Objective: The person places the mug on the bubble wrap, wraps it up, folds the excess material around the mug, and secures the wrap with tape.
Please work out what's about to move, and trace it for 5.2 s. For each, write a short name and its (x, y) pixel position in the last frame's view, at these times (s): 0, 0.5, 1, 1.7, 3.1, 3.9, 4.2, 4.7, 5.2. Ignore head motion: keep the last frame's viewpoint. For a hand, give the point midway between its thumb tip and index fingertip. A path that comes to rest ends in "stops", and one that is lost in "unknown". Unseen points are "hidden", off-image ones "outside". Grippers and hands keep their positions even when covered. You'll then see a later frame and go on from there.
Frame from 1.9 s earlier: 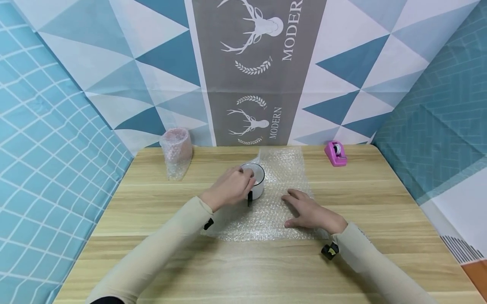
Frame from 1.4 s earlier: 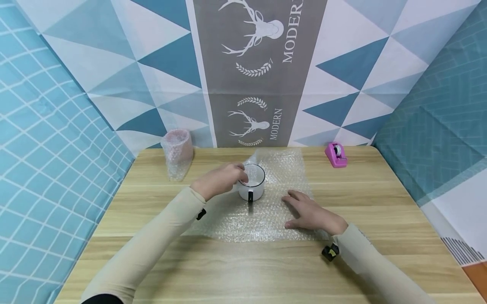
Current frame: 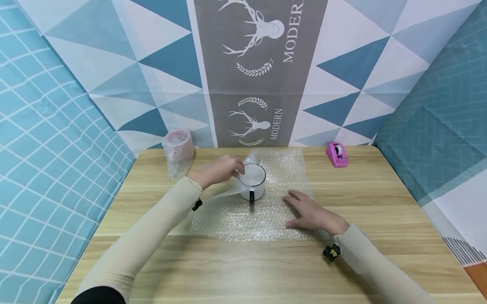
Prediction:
bubble wrap sheet: (266, 203) (266, 203) (266, 203) (267, 203) (268, 200) (259, 196) (256, 194) (251, 193) (250, 192)
left hand: (237, 177) (232, 176) (237, 188) (237, 188) (237, 187) (237, 188) stops
right hand: (281, 213) (281, 213) (279, 211) (285, 207) (312, 210) (295, 181) (282, 172) (259, 167) (254, 180)

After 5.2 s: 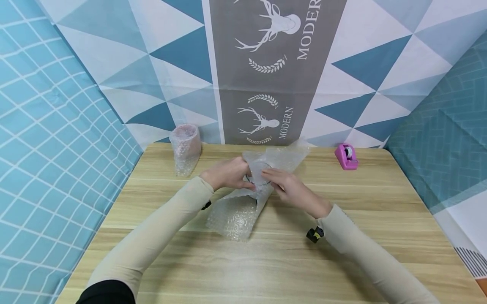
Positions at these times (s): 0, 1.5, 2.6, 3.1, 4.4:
right hand: (262, 179) (255, 182) (262, 188) (258, 190) (224, 231)

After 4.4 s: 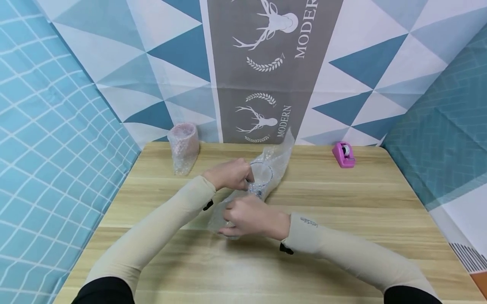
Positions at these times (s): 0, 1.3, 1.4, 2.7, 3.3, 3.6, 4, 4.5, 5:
left hand: (238, 186) (244, 187) (243, 187) (242, 181) (238, 188) (246, 181) (256, 171) (248, 176) (249, 184)
right hand: (222, 229) (225, 217) (225, 217) (232, 202) (249, 173) (253, 170) (259, 168) (258, 171) (256, 176)

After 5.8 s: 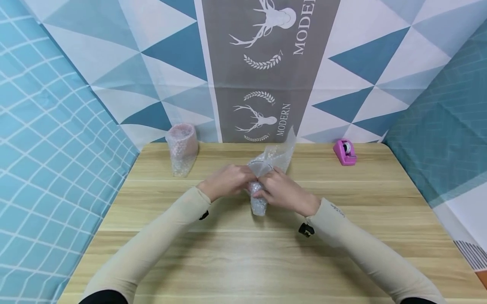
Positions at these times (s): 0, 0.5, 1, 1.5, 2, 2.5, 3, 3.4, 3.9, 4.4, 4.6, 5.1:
right hand: (248, 188) (246, 190) (257, 181) (252, 169) (257, 157) (285, 131) (284, 140) (287, 139) (288, 136) (283, 136) (279, 138) (271, 145)

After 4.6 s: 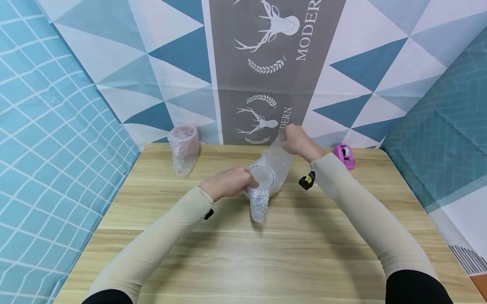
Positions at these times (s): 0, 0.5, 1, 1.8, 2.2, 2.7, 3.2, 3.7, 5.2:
bubble wrap sheet: (266, 180) (264, 182) (261, 185) (260, 186) (260, 186) (260, 187) stops
right hand: (281, 140) (273, 147) (264, 163) (259, 172) (263, 176) (264, 176) (261, 177) (262, 170) (268, 182)

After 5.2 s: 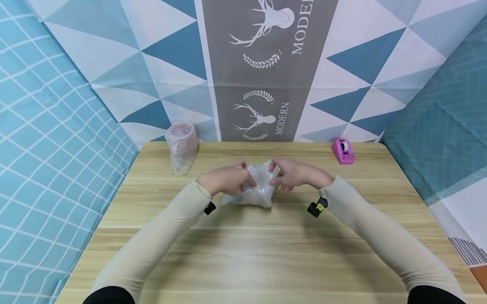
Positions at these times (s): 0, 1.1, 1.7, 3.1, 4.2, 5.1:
right hand: (266, 178) (339, 144) (346, 140) (346, 155) (347, 152) (349, 148)

